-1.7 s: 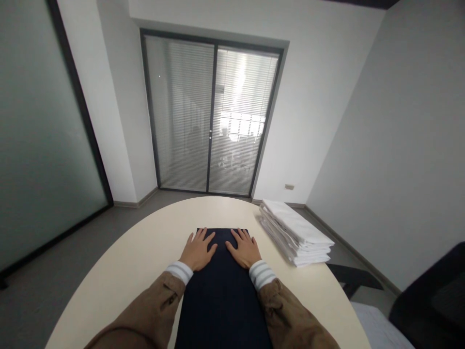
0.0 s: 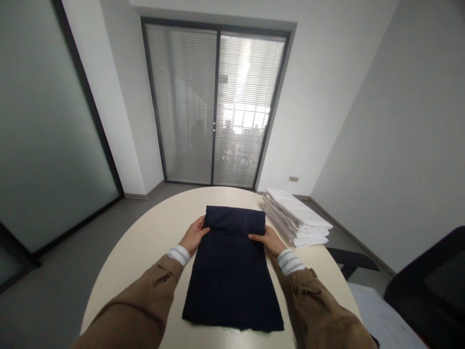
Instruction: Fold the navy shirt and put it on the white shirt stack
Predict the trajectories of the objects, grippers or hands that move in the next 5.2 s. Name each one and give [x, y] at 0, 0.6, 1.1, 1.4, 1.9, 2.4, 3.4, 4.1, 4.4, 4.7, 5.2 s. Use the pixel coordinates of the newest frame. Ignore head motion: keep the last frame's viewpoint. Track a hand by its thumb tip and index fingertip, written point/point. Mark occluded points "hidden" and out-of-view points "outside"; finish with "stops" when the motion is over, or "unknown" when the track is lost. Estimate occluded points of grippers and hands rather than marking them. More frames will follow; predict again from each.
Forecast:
left hand: [212, 229]/[214, 214] [215, 243]/[219, 225] [212, 236]/[211, 234] [211, 236]/[214, 230] [204, 237]/[203, 239] [227, 262]/[230, 238] [227, 277]/[234, 245] [210, 243]/[210, 233] [214, 239]/[211, 226] [214, 235]/[211, 229] [212, 231]/[209, 225]
right hand: [249, 237]/[249, 226] [255, 249]/[250, 227] [254, 242]/[253, 231] [255, 248]/[250, 241] [260, 243]/[257, 246] [237, 264]/[230, 238] [230, 261]/[230, 240] [249, 243]/[253, 233] [250, 244]/[255, 230] [257, 243]/[256, 235] [257, 248]/[254, 240]

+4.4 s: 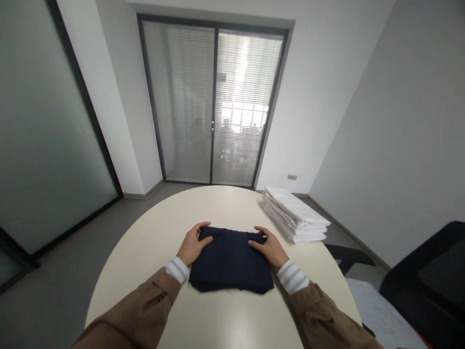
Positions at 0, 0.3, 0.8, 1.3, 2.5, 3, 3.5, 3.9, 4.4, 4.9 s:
navy shirt: [231, 259] [235, 262] [235, 257] [236, 250] [235, 252] [243, 259] [267, 229] [294, 198] [294, 200] hidden
left hand: [213, 238]/[210, 224] [213, 234]/[211, 227] [211, 230]/[209, 223] [217, 242]/[213, 228] [215, 245]/[210, 232] [215, 238]/[220, 227] [219, 243]/[217, 224] [220, 252]/[223, 231] [219, 255]/[223, 235] [219, 253]/[224, 241]
right hand: [249, 241]/[254, 228] [256, 241]/[255, 233] [256, 245]/[253, 237] [256, 242]/[255, 230] [251, 238]/[256, 228] [254, 233]/[257, 219] [267, 213]/[263, 206] [296, 183]/[299, 181] [296, 185]/[298, 181] unknown

